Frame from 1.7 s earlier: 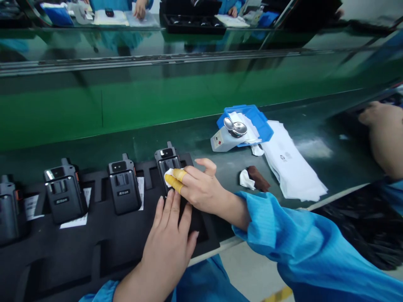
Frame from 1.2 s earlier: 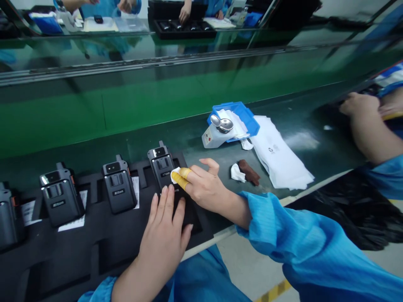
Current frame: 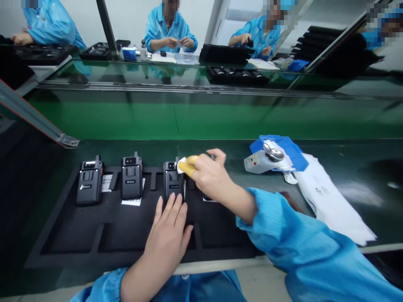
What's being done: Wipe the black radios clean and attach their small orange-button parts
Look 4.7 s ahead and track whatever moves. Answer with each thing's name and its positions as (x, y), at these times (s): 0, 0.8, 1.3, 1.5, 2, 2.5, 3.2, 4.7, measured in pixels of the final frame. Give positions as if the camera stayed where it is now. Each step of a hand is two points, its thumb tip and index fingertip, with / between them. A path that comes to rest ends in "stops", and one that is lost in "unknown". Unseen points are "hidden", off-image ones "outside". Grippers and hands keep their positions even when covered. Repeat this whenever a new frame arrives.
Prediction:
small white cleaning wipe: (181, 164) (178, 166) (176, 164) (170, 162) (184, 162) (179, 166) (178, 162) (177, 188)
right hand: (188, 167)/(182, 168) (182, 169)/(178, 169) (182, 169)/(179, 173) (176, 165)/(173, 168) (189, 164)/(185, 169) (186, 169)/(182, 172) (184, 165)/(180, 169) (182, 193)/(178, 192)

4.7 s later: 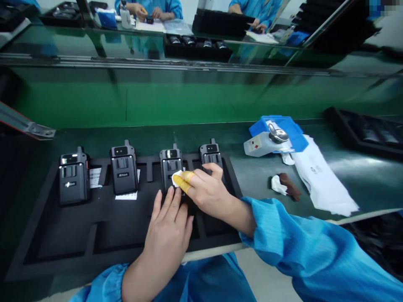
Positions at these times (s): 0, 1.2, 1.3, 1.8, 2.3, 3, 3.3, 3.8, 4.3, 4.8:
small white cleaning wipe: (176, 178) (126, 152) (127, 149) (129, 144) (127, 150) (136, 142) (126, 147) (118, 153) (115, 178) (119, 176)
left hand: (188, 212)/(188, 202) (138, 208)/(140, 197) stops
right hand: (183, 183)/(177, 182) (130, 152)/(132, 156) (131, 149)/(132, 153) (133, 145)/(132, 149) (131, 152)/(133, 156) (140, 142)/(142, 148) (132, 149)/(136, 155) (122, 153)/(124, 157) (122, 182)/(124, 183) (126, 180)/(128, 181)

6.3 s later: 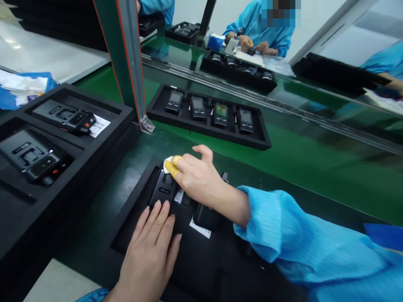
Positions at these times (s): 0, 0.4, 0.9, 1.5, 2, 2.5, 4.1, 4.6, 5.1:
small white cleaning wipe: (167, 164) (177, 167) (180, 169) (183, 169) (179, 166) (159, 192) outside outside outside
right hand: (176, 168)/(173, 172) (185, 170)/(182, 175) (190, 174)/(187, 182) (195, 172)/(190, 177) (186, 172)/(185, 178) (169, 199)/(165, 200) outside outside outside

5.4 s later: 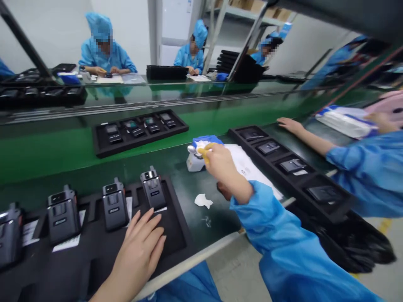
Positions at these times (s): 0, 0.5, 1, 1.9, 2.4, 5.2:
small white cleaning wipe: (200, 148) (158, 168) (159, 169) (152, 191) (162, 184) (136, 179)
left hand: (157, 235)/(164, 230) (157, 235)/(163, 216) (158, 235)/(162, 215) (160, 236)/(163, 215) (157, 235)/(161, 218) (121, 247)/(125, 229)
right hand: (205, 156)/(198, 157) (168, 171)/(159, 172) (165, 174)/(163, 179) (160, 198)/(158, 201) (172, 187)/(172, 197) (147, 181)/(139, 185)

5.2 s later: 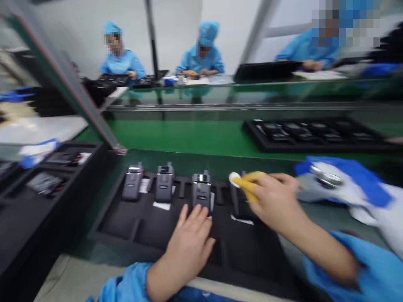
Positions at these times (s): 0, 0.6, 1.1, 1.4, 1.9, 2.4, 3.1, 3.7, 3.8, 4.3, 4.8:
small white cleaning wipe: (234, 179) (202, 172) (206, 180) (220, 177) (197, 168) (165, 168) (171, 165) (179, 165) (180, 163) (141, 162) (145, 160)
left hand: (211, 236)/(213, 221) (210, 232)/(215, 221) (211, 231)/(215, 221) (211, 230)/(216, 221) (187, 225)/(192, 214) (170, 215)/(174, 203) (172, 217)/(175, 204) (173, 217)/(176, 204) (173, 216)/(176, 205) (136, 211)/(138, 198) (139, 212)/(139, 198)
right hand: (249, 187)/(237, 186) (209, 177)/(206, 182) (217, 183)/(212, 186) (232, 184)/(221, 183) (210, 174)/(201, 175) (169, 171)/(171, 175) (175, 169)/(176, 175) (184, 170)/(184, 176) (186, 166)/(185, 173) (144, 164)/(147, 168) (147, 162)/(152, 168)

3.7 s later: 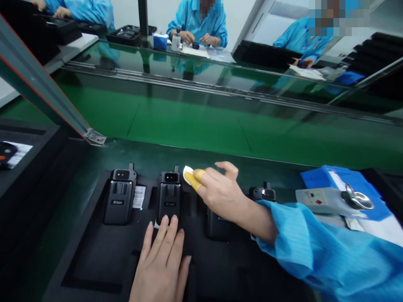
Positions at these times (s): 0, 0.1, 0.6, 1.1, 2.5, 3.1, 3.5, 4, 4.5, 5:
small white cleaning wipe: (188, 173) (190, 171) (127, 168) (135, 164) (111, 202) (141, 199) (167, 204) (194, 201) (230, 221) (259, 226)
left hand: (181, 251)/(183, 231) (182, 251)/(185, 232) (124, 251)/(126, 230) (128, 248)/(127, 225) (128, 248)/(126, 226) (129, 250)/(126, 227) (171, 263)/(172, 239) (176, 257)/(176, 229) (217, 272)/(226, 252) (219, 270)/(224, 253)
right hand: (197, 182)/(194, 188) (202, 178)/(197, 185) (134, 172)/(137, 176) (139, 169)/(145, 176) (118, 207)/(126, 212) (150, 203)/(156, 211) (177, 213)/(175, 214) (209, 212)/(206, 217) (243, 235)/(234, 232) (282, 241)/(266, 242)

